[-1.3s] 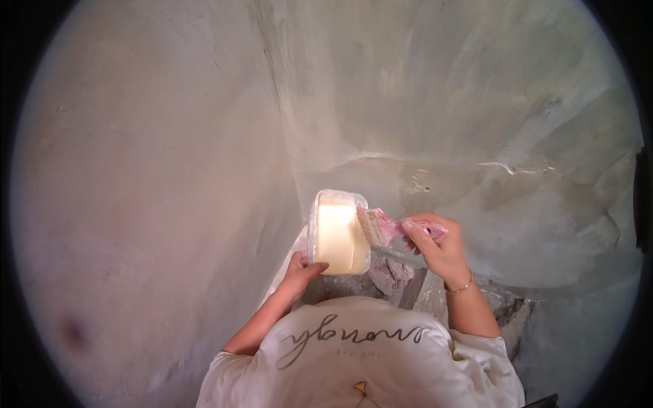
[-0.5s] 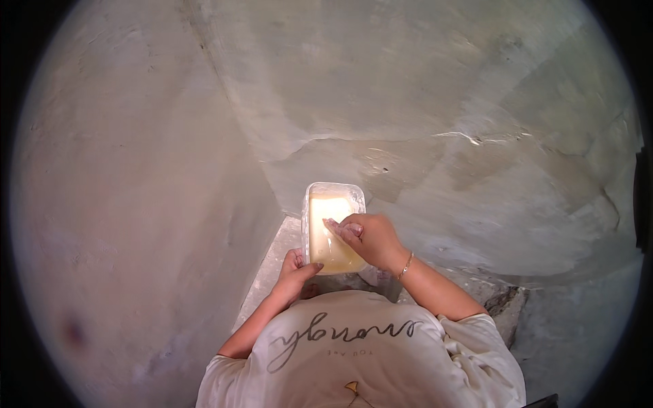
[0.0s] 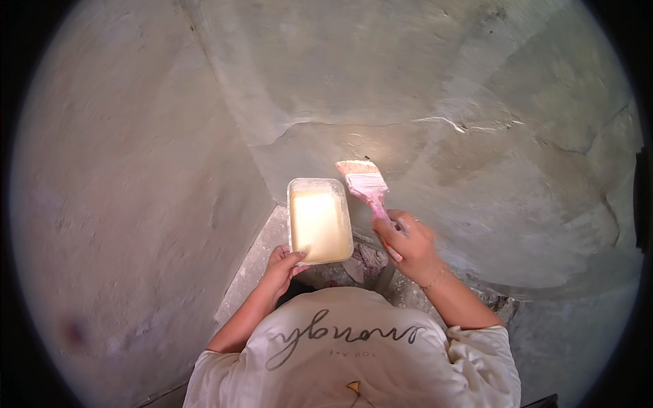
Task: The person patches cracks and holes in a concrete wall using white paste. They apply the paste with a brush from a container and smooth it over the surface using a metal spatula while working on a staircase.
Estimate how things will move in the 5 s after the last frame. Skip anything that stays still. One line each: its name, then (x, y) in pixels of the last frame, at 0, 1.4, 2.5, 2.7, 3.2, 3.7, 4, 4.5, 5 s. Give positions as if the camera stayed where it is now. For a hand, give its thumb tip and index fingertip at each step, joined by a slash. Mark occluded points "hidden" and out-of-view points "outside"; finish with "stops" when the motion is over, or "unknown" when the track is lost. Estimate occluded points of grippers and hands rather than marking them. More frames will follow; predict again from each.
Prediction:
clear rectangular plastic container: (319, 221) (304, 229) (302, 230) (304, 230) (307, 228) (303, 228) (306, 227) (300, 222) (303, 218)
pink-handled paintbrush: (371, 194) (377, 182) (402, 196) (375, 184) (372, 192) (411, 173) (377, 192) (361, 202) (364, 199)
left hand: (301, 252)/(299, 247) (291, 258)/(288, 256) (287, 260)/(284, 255) (289, 260)/(286, 255) (290, 259)/(288, 253) (287, 257)/(284, 255) (287, 256)/(287, 252) (280, 250)/(281, 246) (281, 243)/(281, 239)
right hand: (385, 237)/(378, 222) (383, 209)/(381, 198) (411, 222)/(411, 213) (389, 215)/(389, 206) (379, 218)/(379, 210) (412, 222)/(410, 206) (369, 233)/(359, 220) (366, 230)/(360, 218) (371, 223)/(368, 209)

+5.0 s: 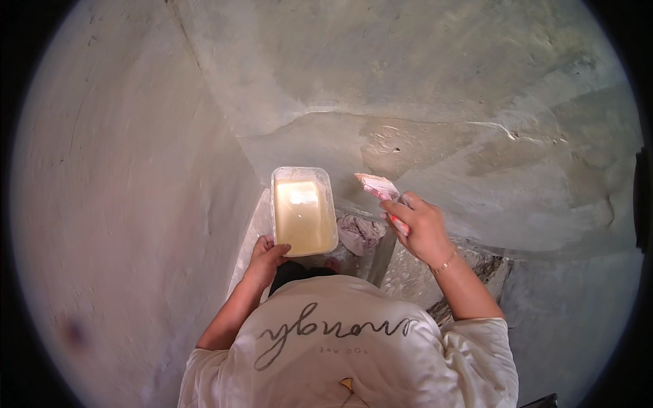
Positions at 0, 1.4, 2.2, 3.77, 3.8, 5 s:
clear rectangular plastic container: (304, 211) (307, 203) (305, 205) (407, 265) (410, 268) (428, 282)
pink-handled paintbrush: (384, 194) (402, 179) (395, 197) (415, 283) (416, 285) (429, 296)
left hand: (286, 245)/(283, 237) (285, 233)/(283, 226) (282, 235)/(283, 227) (381, 278)/(387, 268) (384, 280)/(390, 269) (411, 295)/(410, 280)
right hand: (393, 218)/(390, 206) (390, 226)/(386, 209) (391, 223)/(393, 211) (436, 338)/(444, 327) (436, 344)/(444, 335) outside

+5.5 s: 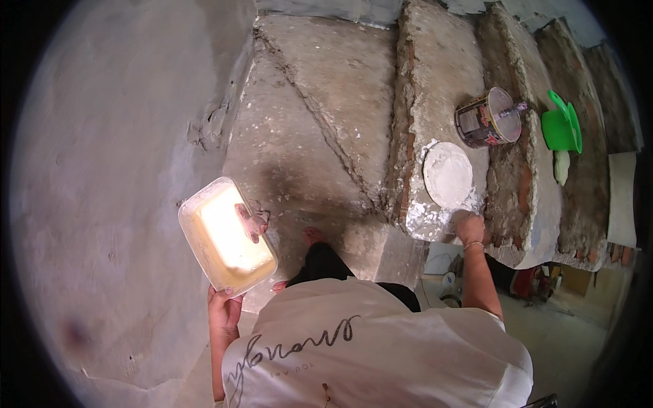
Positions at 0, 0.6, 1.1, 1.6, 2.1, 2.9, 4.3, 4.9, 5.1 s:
clear rectangular plastic container: (228, 237) (235, 226) (225, 228) (226, 221) (238, 213) (245, 206) (235, 215) (229, 233) (224, 240)
pink-handled paintbrush: (251, 223) (260, 214) (250, 213) (251, 207) (268, 202) (276, 194) (266, 199) (256, 215) (248, 220)
left hand: (228, 290)/(227, 265) (233, 281)/(231, 254) (226, 281)/(225, 254) (223, 278)/(224, 249) (233, 268)/(234, 243) (237, 259)/(238, 235) (233, 275)/(233, 246) (230, 290)/(231, 261) (229, 295)/(229, 269)
right hand: (465, 219)/(469, 219) (482, 165)/(487, 161) (533, 144)/(537, 140) (577, 122)/(577, 124) (575, 118)/(578, 124) (575, 120)/(576, 128) (458, 186)/(457, 175) (454, 189)/(450, 177) (464, 175)/(461, 165)

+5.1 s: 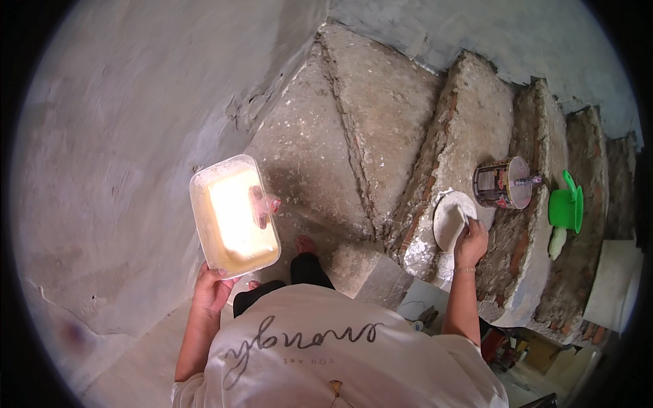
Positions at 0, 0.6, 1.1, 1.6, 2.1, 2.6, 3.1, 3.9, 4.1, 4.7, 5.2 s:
clear rectangular plastic container: (235, 216) (225, 222) (214, 243) (191, 287) (186, 310) (187, 323) (185, 325) (186, 327) (186, 327) stops
pink-handled paintbrush: (264, 206) (254, 209) (238, 228) (206, 269) (192, 290) (187, 305) (184, 308) (185, 308) (187, 308) stops
flat metal spatula: (463, 216) (456, 208) (446, 202) (263, 214) (146, 274) (120, 311) (126, 305) (121, 272) (119, 266) (119, 263) (120, 248)
left hand: (222, 270)/(229, 246) (214, 275)/(221, 251) (212, 294)/(217, 268) (204, 331)/(201, 306) (206, 344)/(200, 327) (210, 353)/(204, 336) stops
right hand: (469, 228)/(469, 218) (461, 221)/(459, 210) (459, 206)/(457, 193) (285, 222)/(266, 198) (169, 286)/(138, 267) (139, 317)/(111, 305) (137, 304)/(118, 300) (127, 274)/(119, 269) (125, 269)/(117, 264) (125, 268)/(121, 261) (124, 254)/(132, 252)

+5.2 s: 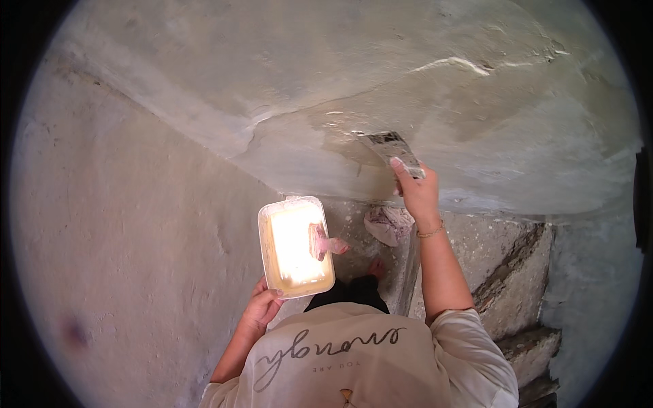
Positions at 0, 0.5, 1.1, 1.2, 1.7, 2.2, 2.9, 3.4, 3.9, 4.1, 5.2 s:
flat metal spatula: (394, 152) (377, 150) (373, 180) (372, 178) (389, 133) (367, 162) (401, 145) (405, 159) (405, 161) (409, 165) (420, 162)
right hand: (394, 163)/(393, 171) (379, 163)/(382, 158) (397, 203)/(391, 176) (402, 199)/(392, 173) (417, 153)/(410, 138) (394, 176)/(387, 167) (415, 168)/(410, 161) (405, 172)/(406, 174) (407, 173)/(409, 174) (404, 177)/(406, 179) (415, 186)/(418, 181)

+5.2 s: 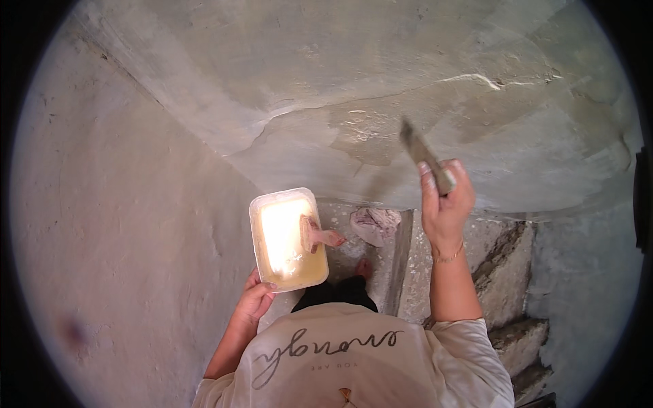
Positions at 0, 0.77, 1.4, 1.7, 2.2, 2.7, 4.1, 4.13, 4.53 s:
flat metal spatula: (423, 155) (373, 182) (395, 160) (357, 173) (374, 139) (384, 133) (348, 185) (351, 180) (369, 164)
right hand: (418, 176)/(422, 172) (398, 194)/(392, 182) (413, 173)/(409, 171) (381, 192)/(377, 187) (402, 167)/(390, 149) (398, 146)/(397, 140) (374, 205)/(358, 185) (375, 197)/(361, 179) (396, 188)/(388, 170)

